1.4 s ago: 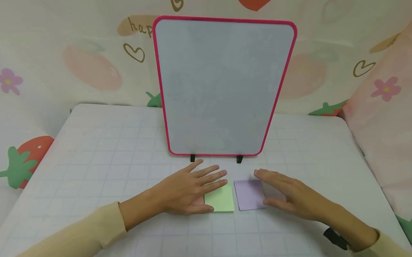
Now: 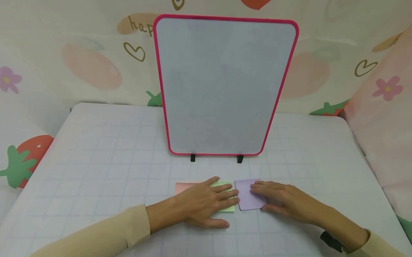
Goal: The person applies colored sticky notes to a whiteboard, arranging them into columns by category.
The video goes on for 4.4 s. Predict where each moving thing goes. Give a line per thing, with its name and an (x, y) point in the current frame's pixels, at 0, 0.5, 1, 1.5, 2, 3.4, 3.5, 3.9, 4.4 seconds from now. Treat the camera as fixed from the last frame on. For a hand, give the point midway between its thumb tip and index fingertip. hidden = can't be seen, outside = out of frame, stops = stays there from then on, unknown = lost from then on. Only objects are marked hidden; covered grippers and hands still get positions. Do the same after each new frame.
right hand: (250, 195) (251, 195) (251, 194) (251, 195) (251, 196) (257, 197) stops

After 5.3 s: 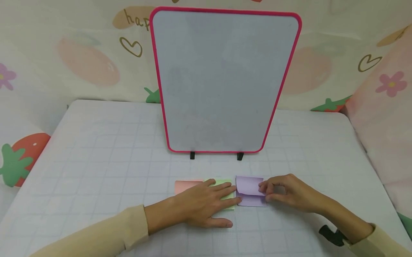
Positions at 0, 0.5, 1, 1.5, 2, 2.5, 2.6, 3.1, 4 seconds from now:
purple sticky note: (250, 186) (251, 183) (250, 182) (251, 179) (252, 172) (253, 167) (252, 166) (255, 156) (256, 112)
right hand: (260, 195) (258, 186) (257, 182) (259, 178) (259, 168) (260, 163) (261, 162) (264, 156) (267, 121)

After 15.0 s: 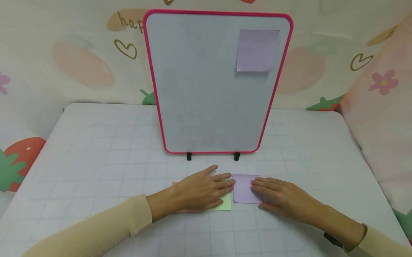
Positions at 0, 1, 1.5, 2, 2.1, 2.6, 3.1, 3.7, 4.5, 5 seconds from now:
purple sticky note: (246, 189) (246, 188) (246, 189) (246, 186) (246, 186) (246, 185) (246, 182) (246, 179) (250, 170) (252, 158)
right hand: (249, 193) (250, 192) (249, 193) (250, 191) (251, 191) (253, 189) (253, 187) (254, 181) (258, 166) (260, 157)

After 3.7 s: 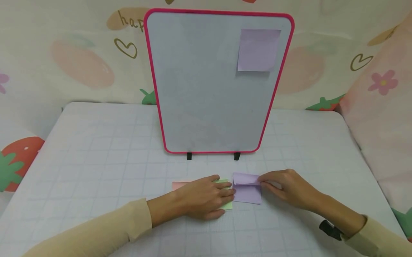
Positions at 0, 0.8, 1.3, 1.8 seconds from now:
purple sticky note: (247, 179) (251, 170) (252, 158) hidden
right hand: (254, 180) (259, 165) (260, 157) unknown

